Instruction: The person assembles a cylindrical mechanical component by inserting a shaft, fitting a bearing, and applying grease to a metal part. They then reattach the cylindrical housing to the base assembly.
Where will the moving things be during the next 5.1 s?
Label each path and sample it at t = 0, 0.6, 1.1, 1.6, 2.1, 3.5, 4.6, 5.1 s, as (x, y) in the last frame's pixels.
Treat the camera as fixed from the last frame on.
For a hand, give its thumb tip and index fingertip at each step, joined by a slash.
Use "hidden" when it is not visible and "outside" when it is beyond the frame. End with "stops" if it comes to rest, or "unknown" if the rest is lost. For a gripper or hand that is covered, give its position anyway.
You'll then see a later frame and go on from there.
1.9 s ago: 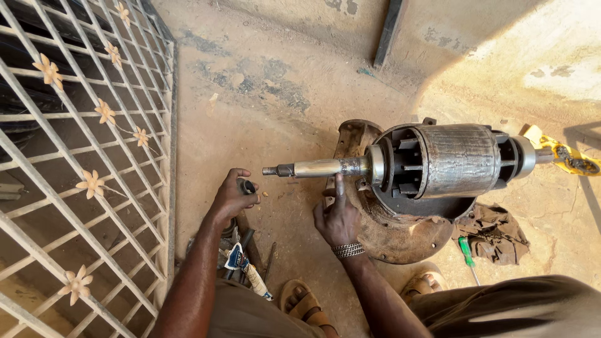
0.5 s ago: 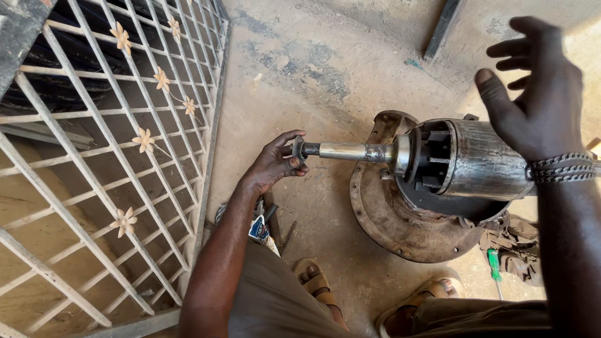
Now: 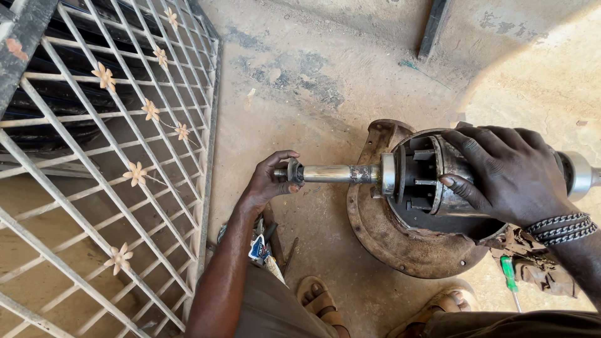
black rubber seal ring: (294, 173) (255, 168) (288, 176) (301, 177) (302, 179) (336, 177) (309, 173) (230, 165)
left hand: (300, 190)/(298, 155) (267, 182)/(253, 151) (292, 194)/(290, 157) (302, 196)/(296, 165) (300, 199)/(299, 171) (338, 202)/(340, 162) (307, 195)/(313, 169) (251, 183)/(236, 141)
right hand: (448, 179)/(453, 130) (445, 181)/(451, 139) (446, 180)/(453, 139) (445, 184)/(455, 142) (441, 187)/(453, 143) (441, 181)/(453, 141) (446, 178)/(460, 140) (452, 172)/(469, 129)

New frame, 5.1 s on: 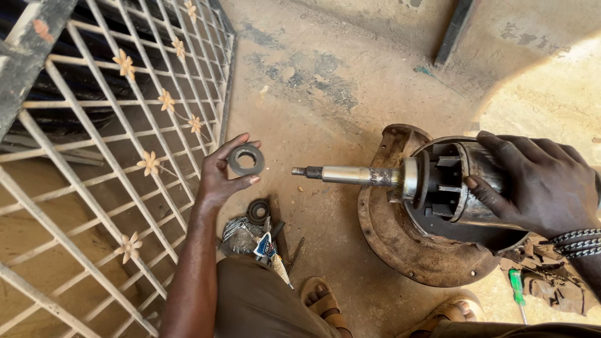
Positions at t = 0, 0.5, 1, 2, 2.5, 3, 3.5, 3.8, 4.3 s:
black rubber seal ring: (246, 161) (327, 169) (329, 170) (258, 126) (260, 124) (277, 120) (285, 118) (276, 116) (267, 119)
left hand: (266, 179)/(253, 136) (319, 195)/(331, 141) (317, 192)/(335, 147) (255, 139)/(244, 112) (258, 136)/(244, 110) (273, 131)/(260, 106) (280, 129)/(268, 105) (274, 126)/(261, 103) (267, 129)/(253, 106)
right hand: (472, 180)/(491, 138) (351, 220)/(355, 143) (332, 224)/(325, 159) (353, 216)/(374, 166) (369, 203)/(374, 163) (366, 182)/(363, 155) (359, 207)/(359, 163) (341, 232)/(348, 192) (331, 213)/(335, 179)

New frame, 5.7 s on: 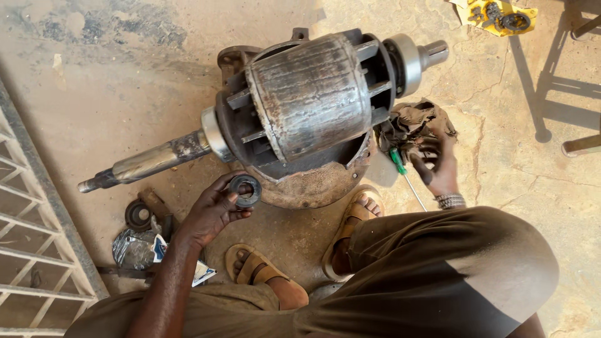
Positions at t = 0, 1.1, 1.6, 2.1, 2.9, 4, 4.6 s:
black rubber seal ring: (244, 191) (266, 156) (252, 171) stops
round metal bearing cap: (140, 215) (140, 215) (140, 215) (77, 210) (142, 187) (165, 178) (168, 179)
blue and white grease pouch: (178, 261) (178, 261) (178, 261) (178, 261) (181, 206) (129, 215) (126, 226)
left hand: (235, 194)/(242, 174) (268, 162)/(249, 145) (285, 217)/(274, 174) outside (9, 234)/(35, 197) (51, 206)/(96, 177) (44, 213)/(99, 180)
right hand: (410, 158)/(433, 128) (495, 149)/(589, 100) (377, 272)/(501, 185) (143, 261)/(96, 223) (168, 201)/(170, 165) (114, 209)/(85, 170) (115, 218)/(76, 194)

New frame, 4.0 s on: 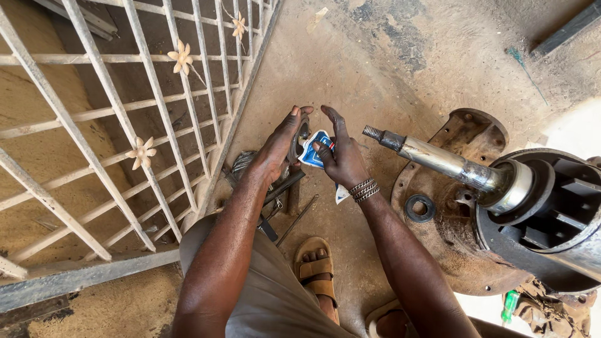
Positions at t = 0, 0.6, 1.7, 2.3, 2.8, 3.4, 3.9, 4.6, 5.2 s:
round metal bearing cap: (300, 139) (302, 142) (310, 151) (316, 148) (300, 133) (303, 139) (305, 140) (313, 144) (311, 139)
blue and white grease pouch: (321, 158) (320, 165) (325, 153) (328, 158) (335, 166) (341, 157) (332, 146) (326, 153) (340, 172)
left hand: (290, 108)/(310, 110) (281, 108)/(313, 115) (283, 111)/(323, 132) (293, 112)/(322, 126) (263, 102)/(303, 107) (277, 107)/(307, 114) (287, 108)/(314, 115) (300, 113)/(320, 121) (283, 108)/(314, 114)
right hand: (312, 144)/(328, 105) (313, 152)/(317, 117) (325, 147)/(328, 131) (325, 156)/(329, 133) (333, 165)/(350, 136) (332, 157)/(361, 122) (329, 149)/(339, 147) (323, 156)/(332, 157) (343, 158)/(341, 155)

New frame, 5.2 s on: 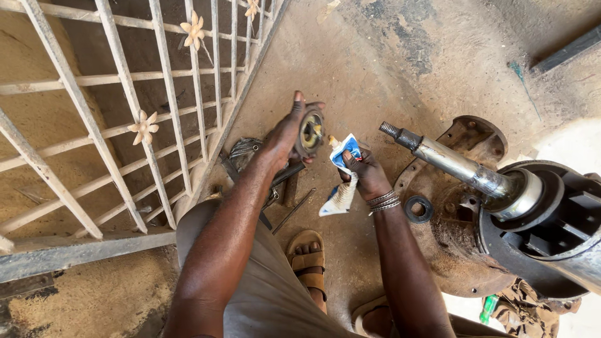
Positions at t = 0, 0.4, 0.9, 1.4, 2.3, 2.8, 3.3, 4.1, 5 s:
round metal bearing cap: (311, 132) (313, 137) (312, 133) (319, 136) (304, 114) (304, 140) (311, 124) (314, 127) (305, 118)
blue and white grease pouch: (344, 167) (333, 158) (355, 162) (343, 166) (280, 214) stops
left hand: (293, 96)/(321, 106) (298, 98)/(324, 117) (295, 94)/(326, 112) (311, 100)/(333, 114) (281, 84)/(313, 81) (280, 89)/(323, 124) (285, 87)/(327, 96) (282, 87)/(322, 95) (280, 97)/(298, 85)
right hand: (346, 153)/(344, 150) (329, 160)/(337, 155) (348, 157)/(351, 152) (334, 157)/(342, 165) (307, 160)/(311, 146) (329, 180)/(319, 130) (323, 158)/(323, 119) (324, 158)/(330, 133) (328, 144)/(346, 118)

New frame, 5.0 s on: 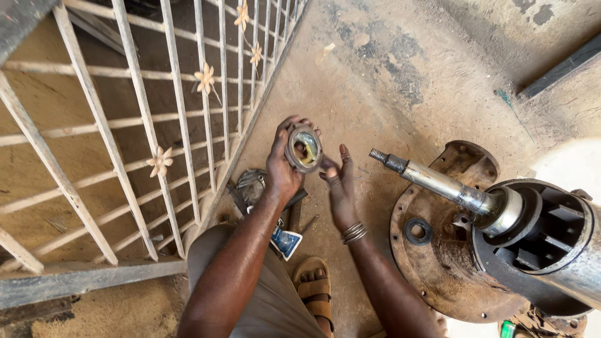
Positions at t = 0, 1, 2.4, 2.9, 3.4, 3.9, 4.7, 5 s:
left hand: (281, 131)/(297, 119) (272, 125)/(308, 113) (285, 131)/(302, 117) (276, 127)/(305, 123) (274, 126)/(309, 124) (278, 124)/(316, 123) (275, 127)/(307, 121) (274, 130)/(306, 122)
right hand: (326, 171)/(343, 147) (317, 178)/(319, 144) (335, 177)/(340, 150) (315, 176)/(345, 130) (319, 189)/(323, 152) (327, 178)/(318, 154) (321, 183)/(318, 153) (319, 180)/(319, 154)

